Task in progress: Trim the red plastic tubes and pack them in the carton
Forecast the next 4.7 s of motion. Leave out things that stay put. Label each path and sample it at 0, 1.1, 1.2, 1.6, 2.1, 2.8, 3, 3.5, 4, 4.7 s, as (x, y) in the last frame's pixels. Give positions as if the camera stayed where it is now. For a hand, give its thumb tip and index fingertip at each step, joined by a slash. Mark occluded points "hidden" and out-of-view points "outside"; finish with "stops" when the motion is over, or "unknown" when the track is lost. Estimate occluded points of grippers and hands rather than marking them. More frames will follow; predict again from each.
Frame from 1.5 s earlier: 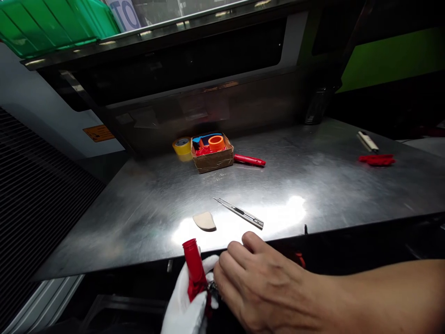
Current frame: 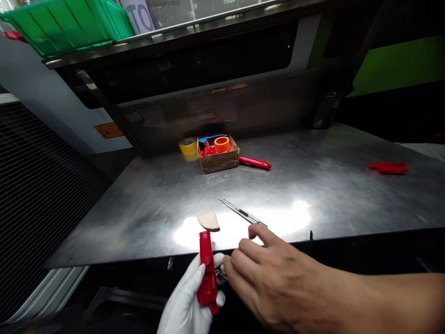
red plastic tube: (207, 272) (176, 199) (178, 199) (191, 206) stops
red plastic tube: (255, 163) (255, 163) (255, 163) (253, 160) (199, 235) (202, 250) (206, 253) hidden hidden (200, 256)
beige-handled cutting pliers: (222, 275) (248, 144) (254, 151) (261, 156) (233, 219) (236, 254) (233, 263) (218, 266) (217, 270) (214, 268)
left hand: (205, 263)/(210, 249) (172, 204)/(179, 204) (169, 202)/(173, 201) (170, 204)/(167, 195) (220, 231)/(215, 215) (208, 255)/(213, 242) (217, 254)/(214, 240) unknown
right hand: (241, 284)/(236, 276) (245, 148)/(253, 145) (255, 154)/(260, 152) (259, 163)/(262, 160) (234, 247)/(232, 230) (252, 281)/(247, 248) (243, 280)/(245, 257) (234, 271)/(234, 263) (240, 272)/(238, 271) (230, 276)/(227, 264)

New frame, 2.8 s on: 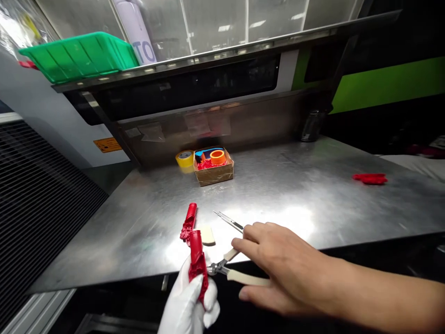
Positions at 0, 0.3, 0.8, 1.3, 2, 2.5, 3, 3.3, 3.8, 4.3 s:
beige-handled cutting pliers: (231, 268) (227, 278) (213, 281) (212, 286) (209, 284) (210, 286) (212, 286) (211, 284) (214, 275) (219, 271)
right hand: (246, 296)/(241, 262) (237, 295)/(239, 271) (229, 286)/(228, 278) (234, 287)/(233, 286) (224, 292)/(222, 279) (232, 286)/(230, 286) (226, 290)/(225, 283) (227, 286)/(230, 283) (230, 276)/(228, 274) (229, 284)/(230, 271)

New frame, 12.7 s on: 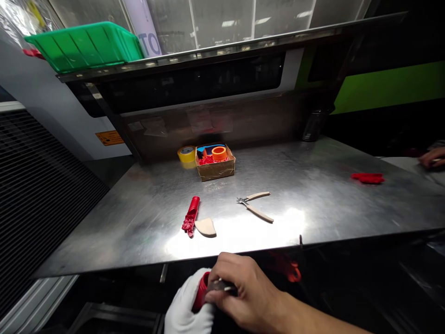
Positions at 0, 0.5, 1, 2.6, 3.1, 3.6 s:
red plastic tube: hidden hidden (195, 305) hidden (201, 316) hidden
metal utility knife: (222, 286) (239, 273) (237, 257) (268, 264) (267, 265) (270, 271)
right hand: (212, 301)/(213, 296) (226, 281)/(246, 291) (221, 270)/(224, 276) (222, 285)/(218, 291) (222, 284)/(216, 291) (221, 292)/(219, 298)

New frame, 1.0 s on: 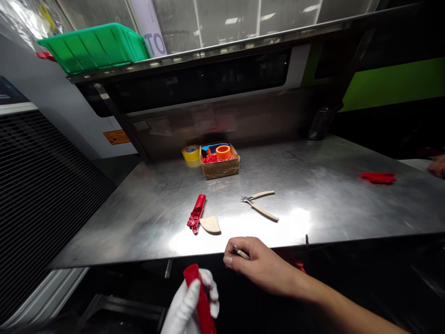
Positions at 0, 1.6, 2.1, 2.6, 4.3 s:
red plastic tube: (200, 298) hidden (206, 309) hidden hidden
metal utility knife: (241, 253) (272, 261) (271, 262) (275, 268) (227, 262)
right hand: (226, 265)/(229, 271) (227, 280)/(223, 286) (226, 279)/(221, 286) (225, 287)/(224, 293) (216, 277)/(216, 284)

